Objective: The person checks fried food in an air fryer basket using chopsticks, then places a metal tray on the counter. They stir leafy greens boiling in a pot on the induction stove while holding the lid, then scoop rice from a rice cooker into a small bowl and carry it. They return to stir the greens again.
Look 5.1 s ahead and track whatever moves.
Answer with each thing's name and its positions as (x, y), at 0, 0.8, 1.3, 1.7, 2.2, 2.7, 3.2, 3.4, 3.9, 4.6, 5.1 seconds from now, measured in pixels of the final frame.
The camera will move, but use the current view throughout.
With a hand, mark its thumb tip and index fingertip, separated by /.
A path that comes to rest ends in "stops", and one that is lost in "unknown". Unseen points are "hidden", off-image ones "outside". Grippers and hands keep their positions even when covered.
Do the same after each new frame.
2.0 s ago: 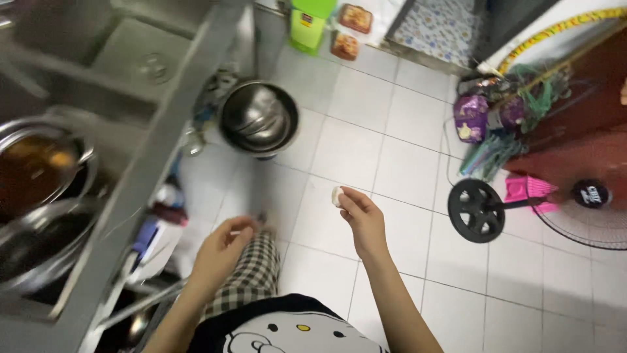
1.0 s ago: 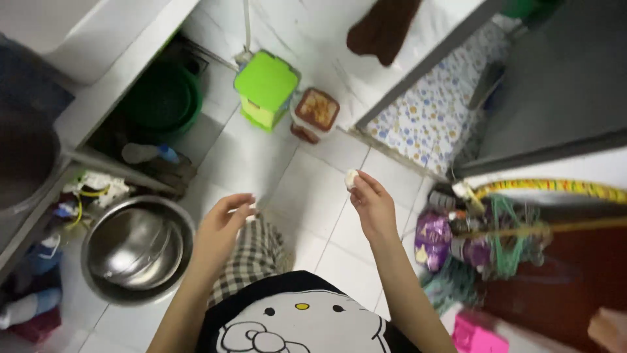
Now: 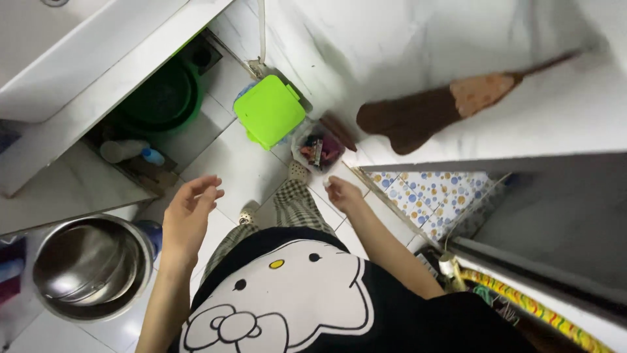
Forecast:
left hand: (209, 190)/(213, 179) (202, 209)/(201, 195) (157, 221)/(155, 207) (94, 212)/(96, 200) outside outside outside outside outside outside unknown
right hand: (331, 177)/(330, 178) (333, 140)/(327, 139) (222, 116)/(222, 116) (146, 73)/(146, 77) outside outside/(6, 73) (27, 75)/(35, 74) (4, 92)/(10, 82) outside unknown

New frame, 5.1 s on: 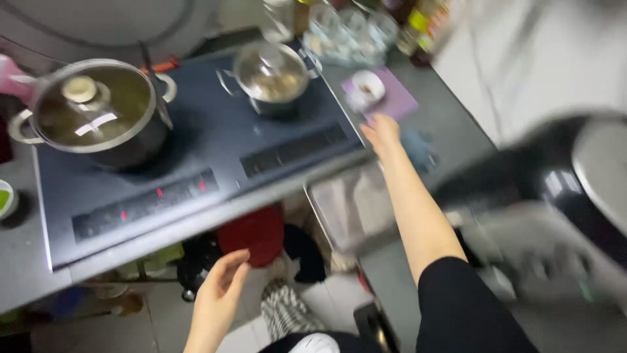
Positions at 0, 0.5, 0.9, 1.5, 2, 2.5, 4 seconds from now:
small white bowl with fried food: (366, 87) (376, 102) (247, 191) (154, 339) outside outside outside
clear plastic wrap: (357, 100) (365, 120) (259, 223) outside outside outside hidden
left hand: (245, 270)/(245, 256) (235, 218)/(237, 209) (232, 189)/(244, 183) (137, 321)/(164, 308) outside/(239, 352) outside outside
right hand: (374, 115)/(373, 114) (378, 107)/(381, 111) (286, 189)/(278, 176) (210, 305)/(202, 309) outside outside outside

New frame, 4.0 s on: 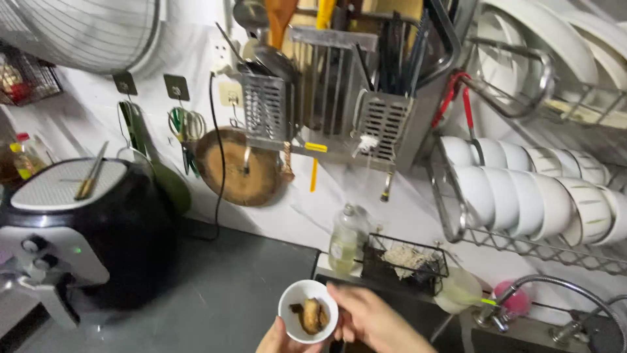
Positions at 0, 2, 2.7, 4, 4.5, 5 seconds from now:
small white bowl with fried food: (308, 311) (169, 305) outside hidden hidden hidden
left hand: (276, 318)/(293, 299) (169, 321)/(195, 293) outside unknown

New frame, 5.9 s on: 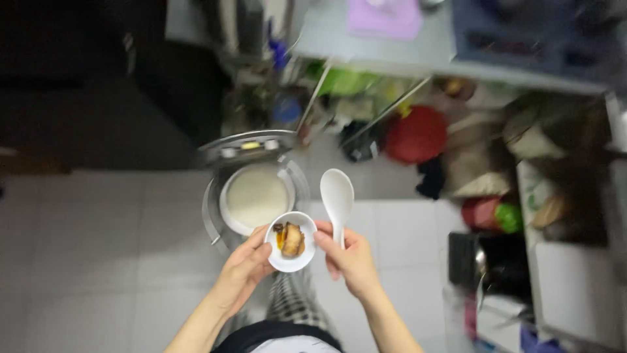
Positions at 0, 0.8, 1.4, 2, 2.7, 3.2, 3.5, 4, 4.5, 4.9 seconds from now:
small white bowl with fried food: (291, 241) (340, 30) (310, 7) stops
white rice paddle: (337, 201) (381, 2) (271, 191) (263, 196) (271, 179) (276, 164) (271, 176) (268, 177) stops
left hand: (264, 243)/(281, 225) (237, 183)/(248, 178) (261, 237)/(237, 237) (277, 239)/(240, 230) (278, 238)/(245, 229) (277, 237)/(245, 230) (279, 238)/(247, 231) (275, 241)/(242, 232) (277, 238)/(247, 233) (280, 240)/(248, 235)
right hand: (318, 234)/(311, 224) (355, 33)/(356, 35) (289, 193)/(286, 189) (271, 194)/(271, 194) (281, 182)/(281, 182) (284, 164)/(280, 164) (280, 180)/(277, 180) (266, 165)/(271, 157) (278, 179)/(269, 179) (271, 167)/(266, 162)

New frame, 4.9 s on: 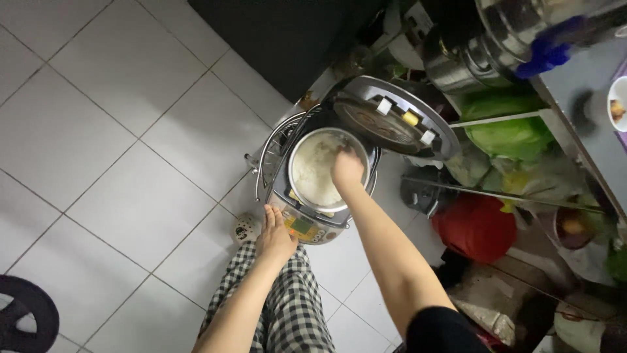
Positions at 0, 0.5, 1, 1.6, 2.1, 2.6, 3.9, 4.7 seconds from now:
white rice paddle: (336, 174) (340, 175) (318, 162) (322, 175) (328, 173) (334, 171) (342, 176) (344, 174)
right hand: (342, 162)/(341, 152) (349, 186)/(340, 174) (317, 176)/(317, 176) (332, 181)/(330, 177) (309, 157)/(312, 159) (347, 189)/(353, 173) (337, 198)/(342, 185) (345, 180)/(346, 181)

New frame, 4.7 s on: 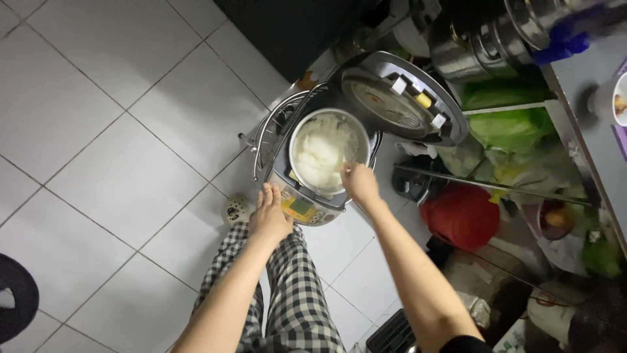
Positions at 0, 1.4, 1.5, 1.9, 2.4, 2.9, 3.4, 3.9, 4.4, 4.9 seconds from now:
white rice paddle: (346, 160) (343, 167) (331, 172) (329, 170) (313, 155) (331, 159) (343, 153) (341, 147) (341, 154) (338, 146)
right hand: (346, 166)/(347, 167) (353, 187)/(355, 174) (345, 188)/(341, 176) (343, 180)/(333, 166) (325, 172)/(313, 163) (343, 176)/(332, 165) (349, 165)/(351, 158) (343, 161)/(345, 157) (342, 172)/(343, 160) (351, 168)/(344, 152)

